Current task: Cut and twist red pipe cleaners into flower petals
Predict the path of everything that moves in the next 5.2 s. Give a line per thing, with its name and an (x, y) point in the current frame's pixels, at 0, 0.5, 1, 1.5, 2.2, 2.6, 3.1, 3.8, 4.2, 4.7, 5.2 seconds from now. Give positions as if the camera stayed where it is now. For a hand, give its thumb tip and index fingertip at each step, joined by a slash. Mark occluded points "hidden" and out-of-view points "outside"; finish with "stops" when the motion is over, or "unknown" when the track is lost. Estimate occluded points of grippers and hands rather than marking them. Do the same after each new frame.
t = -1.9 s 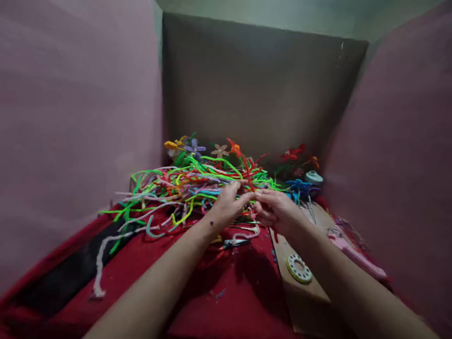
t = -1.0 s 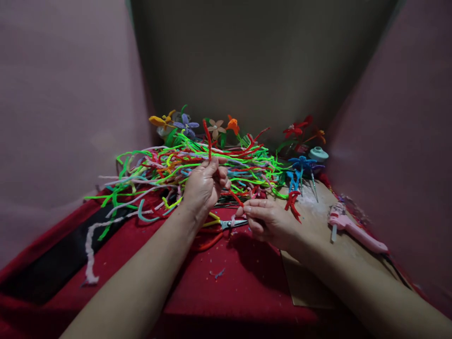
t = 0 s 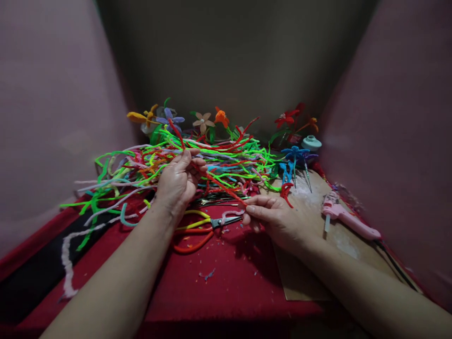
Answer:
red pipe cleaner: (205, 173) (238, 172) (237, 173) (239, 173) (251, 186) (247, 179) (246, 183) (247, 185) (248, 186) (240, 191) (242, 189)
scissors with red and yellow handles: (211, 224) (215, 223) (213, 223) (201, 198) (234, 180) (223, 192) (226, 194) (231, 195) (224, 183) (227, 177) (232, 178)
left hand: (189, 150)/(197, 151) (206, 223)/(205, 224) (208, 226)/(212, 221) (197, 208)/(203, 200) (226, 184)/(233, 179) (212, 194)/(220, 192) (212, 197)/(222, 193) (213, 201)/(226, 197) (223, 196)/(228, 188) (249, 190)/(238, 186) (254, 196)/(242, 180)
right hand: (247, 209)/(246, 210) (258, 189)/(255, 191) (259, 193)/(256, 187) (261, 189)/(259, 187) (264, 186)/(263, 188) (264, 190)/(263, 190) (262, 193)/(263, 194) (261, 193)/(265, 194) (260, 192)/(261, 194) (252, 207)/(249, 210) (253, 213)/(252, 215)

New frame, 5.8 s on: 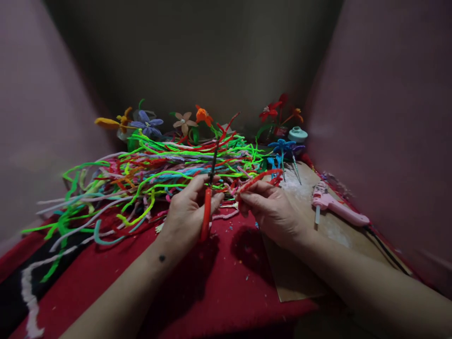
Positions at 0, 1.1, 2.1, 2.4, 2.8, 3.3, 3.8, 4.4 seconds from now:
red pipe cleaner: (260, 176) (268, 174) (267, 177) (267, 178) (266, 178) (266, 179) (265, 181) (258, 188)
scissors with red and yellow handles: (210, 186) (230, 197) (231, 198) (231, 198) (221, 192) (230, 199) (229, 199) (218, 191)
left hand: (226, 196)/(221, 182) (224, 209)/(229, 196) (219, 212)/(225, 203) (218, 213)/(225, 204) (216, 206)/(223, 191) (217, 213)/(226, 197) (213, 213)/(223, 203) (236, 206)/(231, 189)
right hand: (242, 196)/(243, 197) (250, 186)/(251, 186) (248, 189)/(245, 190) (248, 189)/(245, 188) (247, 188)/(246, 189) (247, 190)/(240, 189) (244, 193)/(238, 192) (239, 199)/(237, 198)

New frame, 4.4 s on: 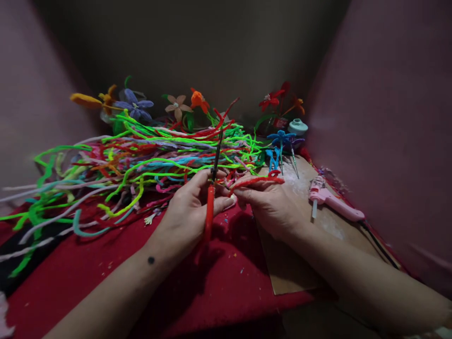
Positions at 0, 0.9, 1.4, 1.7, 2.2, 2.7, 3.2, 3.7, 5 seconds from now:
red pipe cleaner: (256, 180) (251, 181) (256, 171) stops
scissors with red and yellow handles: (213, 182) (214, 182) (216, 184) (218, 190) (220, 191) (220, 192) stops
left hand: (233, 198)/(228, 181) (235, 198)/(221, 176) (208, 201)/(218, 179) (207, 203)/(216, 184) (211, 201)/(218, 189) (211, 203)/(218, 193) (212, 205)/(219, 197) (213, 205)/(218, 199) (210, 207)/(216, 204)
right hand: (235, 191)/(233, 190) (239, 188)/(237, 189) (246, 177)/(245, 177) (251, 174)/(251, 171) (249, 175)/(249, 174) stops

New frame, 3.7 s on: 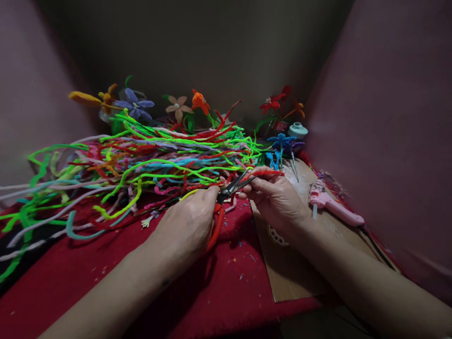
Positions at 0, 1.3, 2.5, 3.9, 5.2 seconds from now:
red pipe cleaner: (260, 173) (261, 173) (259, 175) (256, 190) (261, 173)
scissors with red and yellow handles: (222, 197) (223, 196) (222, 197) (219, 188) (219, 194)
left hand: (213, 208)/(218, 202) (209, 210)/(216, 207) (212, 209)/(221, 199) (224, 208)/(225, 185) (207, 205)/(217, 195)
right hand: (250, 178)/(255, 177) (249, 177)/(253, 176) (247, 180)/(248, 181) (238, 196)/(236, 197) (249, 179)/(249, 179)

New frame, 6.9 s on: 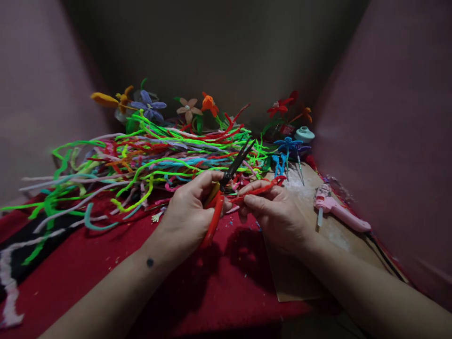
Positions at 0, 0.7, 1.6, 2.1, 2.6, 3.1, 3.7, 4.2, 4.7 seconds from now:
red pipe cleaner: (266, 188) (281, 182) (282, 174) (286, 166) (281, 167) (283, 165) (286, 164) (270, 170) (260, 171)
scissors with red and yellow handles: (223, 184) (226, 185) (216, 176) (224, 191) (224, 191) (226, 191) (218, 178) (220, 180) (227, 184)
left hand: (236, 207)/(231, 183) (227, 203)/(226, 182) (209, 197)/(219, 175) (213, 202)/(224, 187) (214, 201)/(223, 186) (211, 200)/(223, 188) (214, 195)/(220, 177) (236, 196)/(228, 181) (218, 202)/(227, 177)
right hand: (246, 198)/(243, 196) (244, 198)/(244, 196) (255, 182)/(254, 182) (260, 177)/(259, 178) (258, 179)/(258, 178) (259, 178)/(261, 177) (260, 177)/(259, 177) (247, 194)/(244, 193) (247, 191)/(248, 196)

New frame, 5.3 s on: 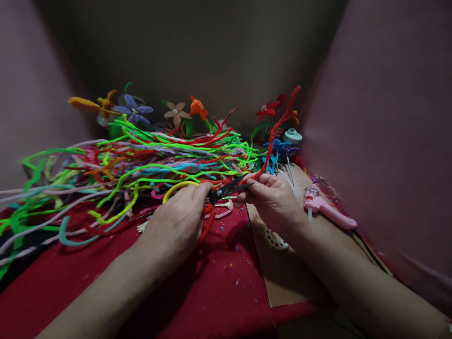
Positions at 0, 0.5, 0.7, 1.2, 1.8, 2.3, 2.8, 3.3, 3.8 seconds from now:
red pipe cleaner: (269, 153) (263, 155) (262, 156) (263, 158) (243, 173) (246, 174) (247, 166) (244, 171) (248, 169)
scissors with red and yellow handles: (215, 196) (215, 197) (215, 197) (200, 183) (209, 192) (210, 190) (209, 189) (214, 189) (214, 192)
left hand: (200, 209)/(212, 190) (201, 209)/(211, 192) (202, 208)/(212, 193) (197, 201)/(205, 183) (231, 214)/(219, 190) (232, 211)/(221, 191) (230, 212)/(220, 191) (234, 217)/(220, 189) (238, 217)/(227, 194)
right hand: (247, 179)/(244, 183) (244, 184)/(242, 186) (244, 184)/(242, 188) (246, 180)/(244, 185) (230, 202)/(229, 205) (227, 205)/(229, 206) (230, 202)/(231, 205) (229, 204)/(226, 206) (234, 198)/(232, 200)

